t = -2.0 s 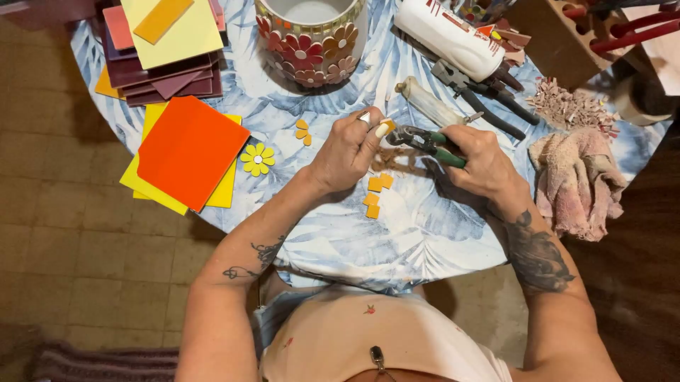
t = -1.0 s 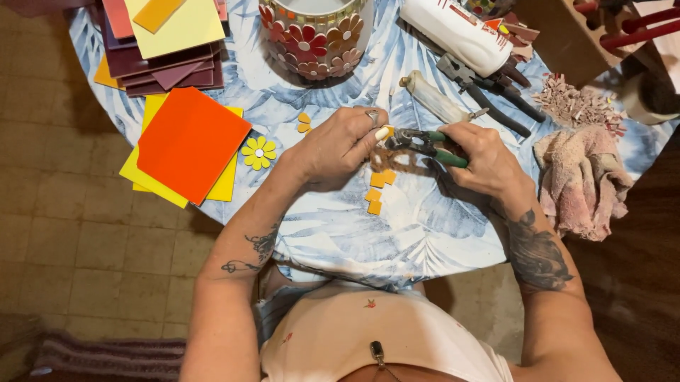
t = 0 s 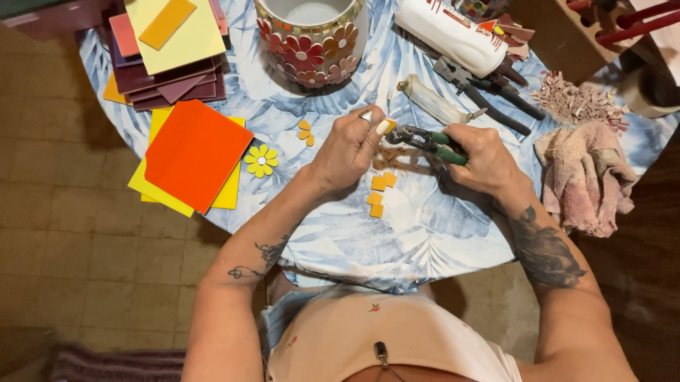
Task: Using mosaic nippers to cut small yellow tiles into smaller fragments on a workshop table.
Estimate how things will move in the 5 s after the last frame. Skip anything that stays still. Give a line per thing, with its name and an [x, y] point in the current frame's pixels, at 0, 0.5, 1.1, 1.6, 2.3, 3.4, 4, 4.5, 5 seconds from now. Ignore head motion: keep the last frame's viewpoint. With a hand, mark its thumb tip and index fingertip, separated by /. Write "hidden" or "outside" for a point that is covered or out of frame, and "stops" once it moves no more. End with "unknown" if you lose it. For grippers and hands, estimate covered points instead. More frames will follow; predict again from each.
right hand: [442, 153]/[444, 148] [438, 154]/[437, 136] [441, 155]/[438, 137] [441, 155]/[437, 136] [440, 153]/[440, 142] [442, 156]/[440, 136] [438, 155]/[444, 148] [437, 152]/[442, 141] [440, 155]/[439, 138]

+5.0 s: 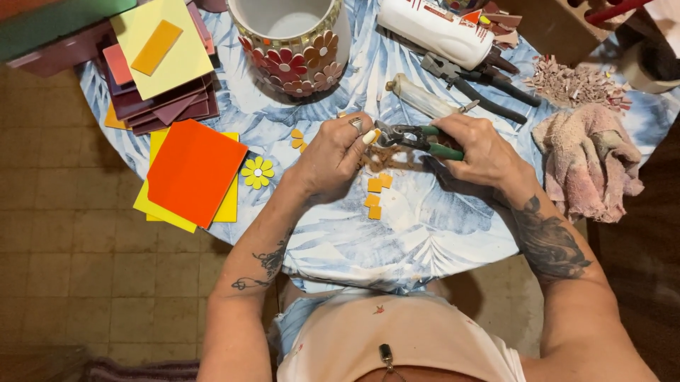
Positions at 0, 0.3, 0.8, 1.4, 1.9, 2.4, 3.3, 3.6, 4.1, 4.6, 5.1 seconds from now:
green-handled mosaic nippers: [420, 139] [420, 140] [422, 140] [421, 141] [420, 139] [422, 141] [439, 113] [467, 117] [455, 140] [458, 144] [456, 133]
small orange-yellow petal tile: [376, 135] [377, 136] [376, 136] [378, 137] [375, 137] [376, 139] [378, 125] [399, 145] [405, 152] stops
left hand: [369, 131]/[365, 150] [369, 131]/[365, 149] [368, 131]/[367, 149] [369, 131]/[367, 148] [370, 131]/[368, 149] [368, 134]/[369, 149] [378, 146]/[375, 138] [396, 158]/[394, 159] [399, 158]/[403, 167] [399, 161]/[401, 171] [397, 150]/[406, 171]
right hand: [433, 152]/[431, 135] [432, 151]/[434, 139] [435, 150]/[439, 142] [433, 150]/[435, 140] [432, 149]/[433, 137] [435, 150]/[441, 145] [438, 136]/[436, 115] [419, 141]/[422, 125] [407, 162]/[415, 138] stops

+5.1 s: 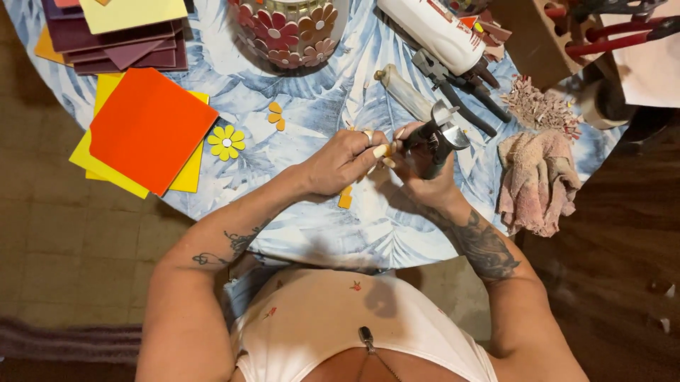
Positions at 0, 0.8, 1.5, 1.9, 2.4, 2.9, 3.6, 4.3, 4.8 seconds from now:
green-handled mosaic nippers: [437, 136] [424, 140] [402, 137] stops
small orange-yellow petal tile: [388, 151] [378, 140] [367, 117] [369, 119] [369, 120] [367, 122] [369, 123] stops
left hand: [381, 144]/[386, 165] [375, 135]/[374, 150] [362, 114]/[358, 132] [364, 116]/[360, 131] [364, 116]/[361, 132] [362, 117]/[358, 135] [366, 120]/[361, 136] [363, 119]/[360, 136] [362, 121]/[356, 138]
right hand: [387, 158]/[399, 136] [394, 145]/[397, 129] [416, 153]/[413, 130] [416, 154]/[412, 130] [414, 152]/[413, 134] [415, 149]/[415, 139] [412, 150]/[414, 134] [412, 148]/[416, 135] [414, 150]/[417, 139]

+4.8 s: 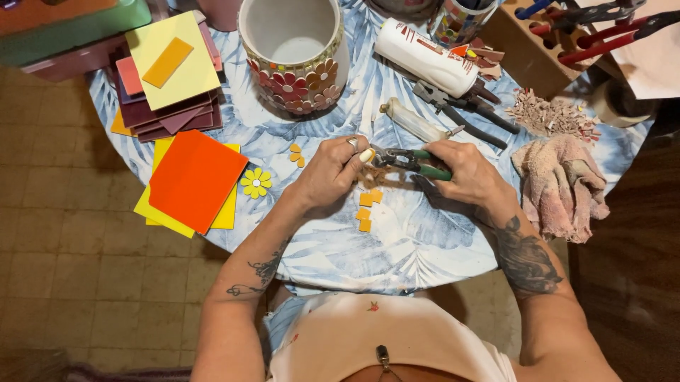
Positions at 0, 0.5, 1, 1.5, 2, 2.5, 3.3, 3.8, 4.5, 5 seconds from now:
green-handled mosaic nippers: [412, 162] [412, 167] [410, 168] [413, 170] [413, 169] [413, 171] [437, 166] stops
small orange-yellow petal tile: [372, 155] [369, 163] [369, 167] [370, 168] [371, 168] [371, 170] [344, 184] [328, 192] [316, 164] [309, 146]
left hand: [365, 151]/[361, 166] [363, 159]/[364, 172] [363, 164]/[361, 175] [365, 165]/[365, 177] [365, 163]/[367, 180] [365, 166]/[366, 180] [353, 208]/[345, 211] [317, 192]/[325, 194] [297, 179]/[304, 185] [289, 164]/[269, 150]
right hand: [423, 171]/[424, 161] [426, 176]/[421, 160] [424, 179]/[420, 164] [424, 178]/[423, 167] [423, 174]/[425, 165] [424, 177]/[422, 164] [442, 184]/[458, 151] [431, 188]/[461, 154] [308, 180]/[300, 174] [307, 149]/[301, 136]

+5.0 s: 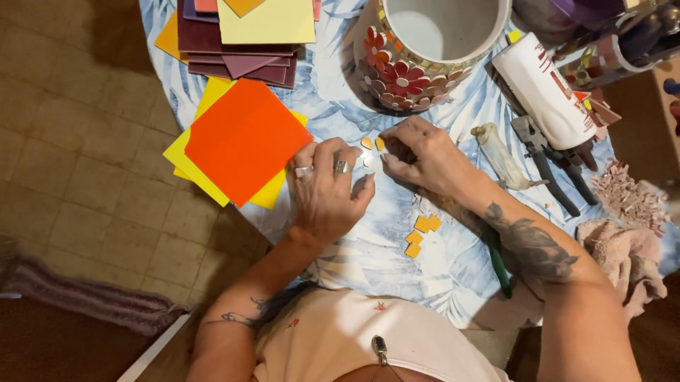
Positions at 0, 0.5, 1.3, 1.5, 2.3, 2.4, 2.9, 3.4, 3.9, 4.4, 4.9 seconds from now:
green-handled mosaic nippers: [497, 218] [497, 218] [497, 218] [497, 218] [555, 248] [552, 244] [537, 186] [496, 187] [492, 189] [489, 188] [495, 192]
small orange-yellow square tile: [423, 224] [423, 224] [423, 224] [423, 224] [456, 196] [461, 192] [490, 167] [471, 166] [473, 176] stops
left hand: [373, 172]/[358, 151] [347, 171]/[347, 157] [391, 198]/[402, 182] [410, 222]/[425, 209] [425, 231]/[431, 230] [434, 239]/[435, 236] [483, 192]/[502, 161] [476, 173]/[485, 157] [476, 180]/[484, 170] stops
right hand: [386, 153]/[384, 135] [383, 147]/[382, 133] [485, 240]/[514, 242] [486, 240]/[512, 250] [556, 274]/[572, 278] [547, 259]/[558, 263] [540, 220]/[541, 195] [514, 211]/[517, 192] [507, 209]/[516, 189] [503, 209]/[511, 189] [507, 210]/[513, 194]

